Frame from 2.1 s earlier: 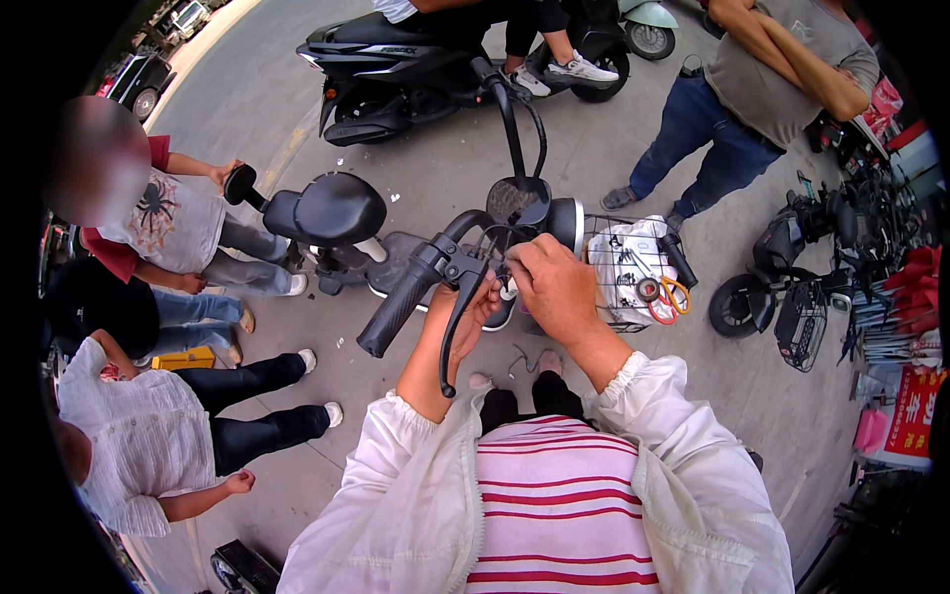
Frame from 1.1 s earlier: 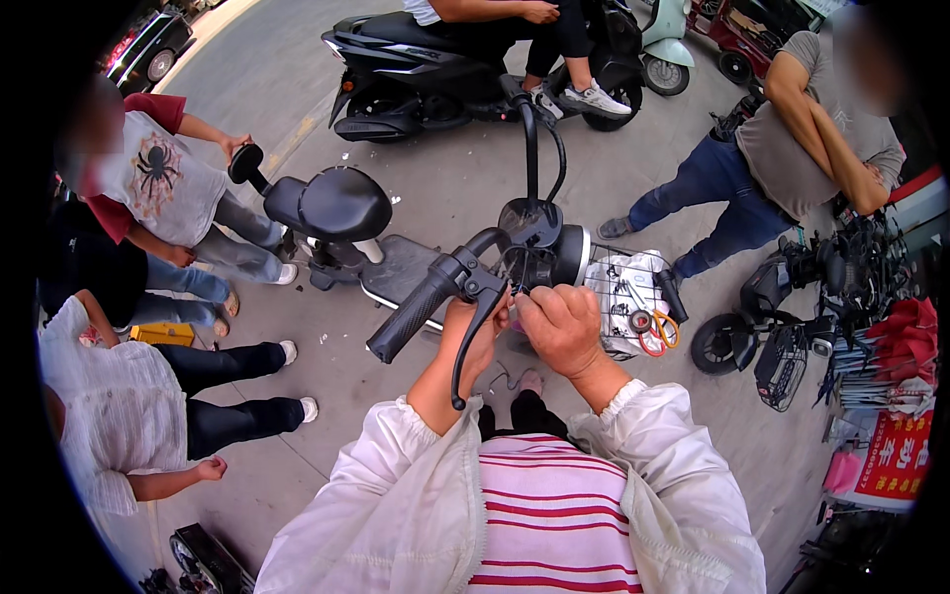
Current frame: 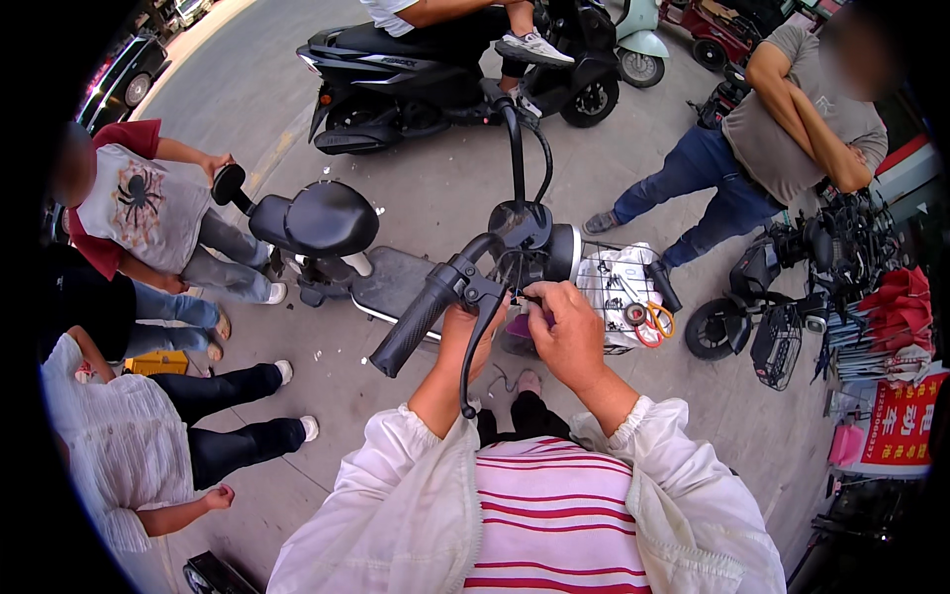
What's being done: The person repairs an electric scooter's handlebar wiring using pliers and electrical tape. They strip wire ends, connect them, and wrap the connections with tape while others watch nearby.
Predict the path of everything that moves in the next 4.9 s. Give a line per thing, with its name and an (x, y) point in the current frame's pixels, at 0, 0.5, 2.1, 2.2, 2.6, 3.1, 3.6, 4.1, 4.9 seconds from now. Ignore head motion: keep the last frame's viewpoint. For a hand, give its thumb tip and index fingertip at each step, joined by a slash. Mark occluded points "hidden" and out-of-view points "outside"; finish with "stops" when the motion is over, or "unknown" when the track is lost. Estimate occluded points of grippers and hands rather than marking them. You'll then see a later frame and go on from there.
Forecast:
right hand: (536, 306)/(535, 297) (525, 301)/(528, 299) (525, 303)/(529, 300) (522, 301)/(526, 298) (535, 300)/(536, 293) (518, 293)/(518, 300) (521, 296)/(528, 298) (530, 304)/(528, 294) (513, 302)/(508, 314)

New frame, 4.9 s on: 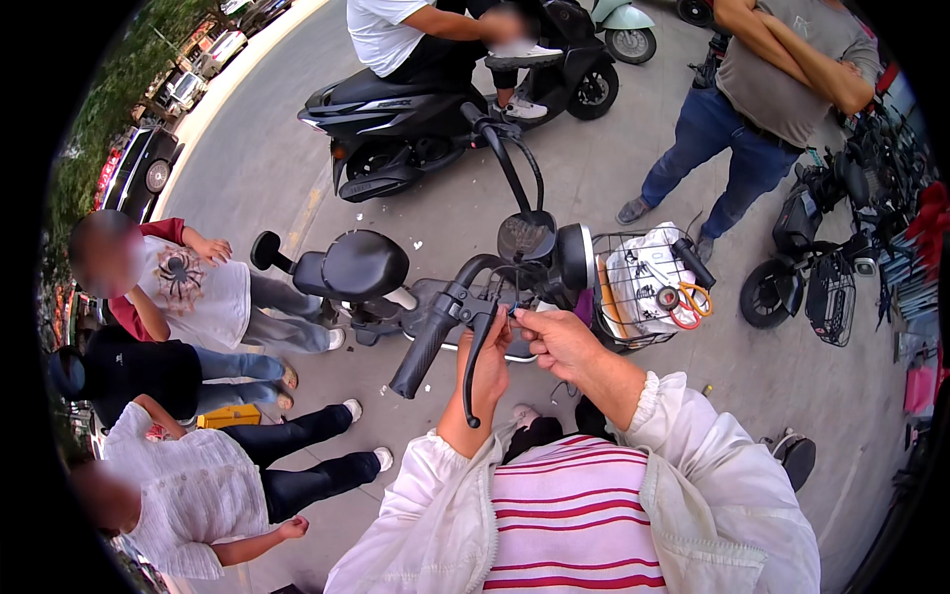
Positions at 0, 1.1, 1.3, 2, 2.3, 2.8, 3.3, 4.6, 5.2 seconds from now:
right hand: (521, 313)/(518, 326) (522, 315)/(520, 323) (514, 316)/(512, 321) (529, 321)/(522, 328) (525, 325)/(520, 329) (522, 313)/(514, 317) (513, 300)/(503, 306) (523, 307)/(526, 299) (532, 300)/(530, 294)

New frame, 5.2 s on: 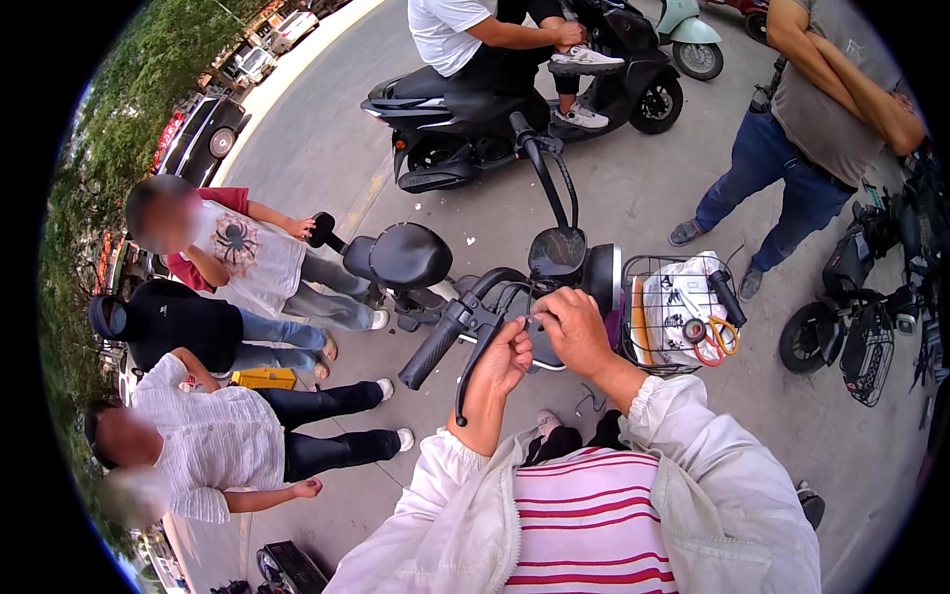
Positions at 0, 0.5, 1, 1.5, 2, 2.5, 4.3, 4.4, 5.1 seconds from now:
roll of black electrical tape: (693, 330) (693, 330) (693, 330) (693, 330) (693, 330) (693, 330) (619, 334) stops
left hand: (523, 318)/(522, 324) (517, 322)/(519, 326) (514, 317)/(517, 325) (525, 317)/(522, 323) (521, 320)/(523, 325) (516, 316)/(520, 325) (588, 335)/(616, 335) (590, 335)/(617, 336) (631, 365)/(620, 349)
right hand: (542, 317)/(542, 311) (533, 323)/(530, 319) (531, 312)/(530, 305) (539, 321)/(542, 320) (537, 321)/(542, 317) (561, 318)/(563, 312) (644, 358)/(642, 323) (639, 365)/(641, 325) (653, 348)/(653, 333)

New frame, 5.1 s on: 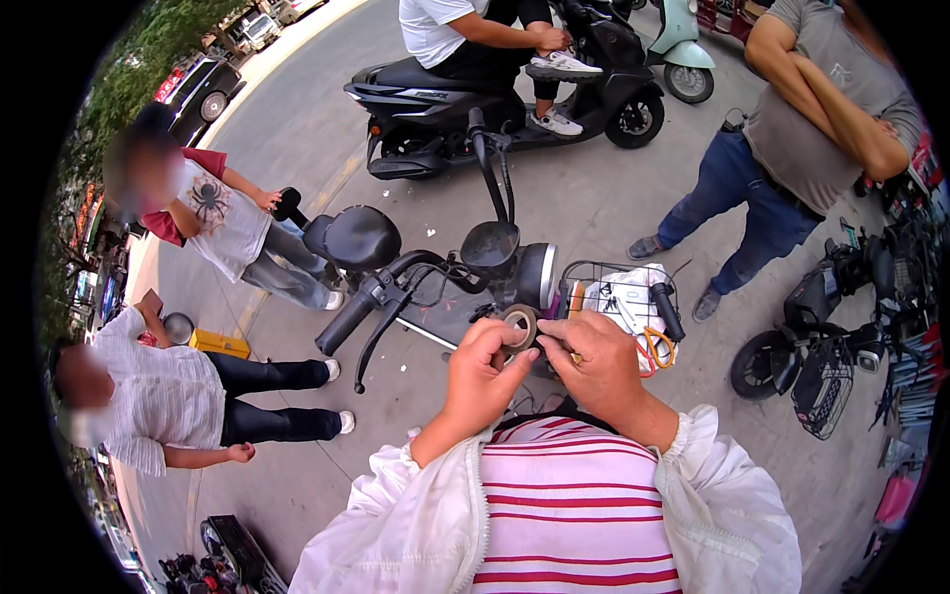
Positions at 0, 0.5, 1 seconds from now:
right hand: (551, 341)/(551, 324) (541, 330)/(540, 319) (534, 323)/(537, 312)

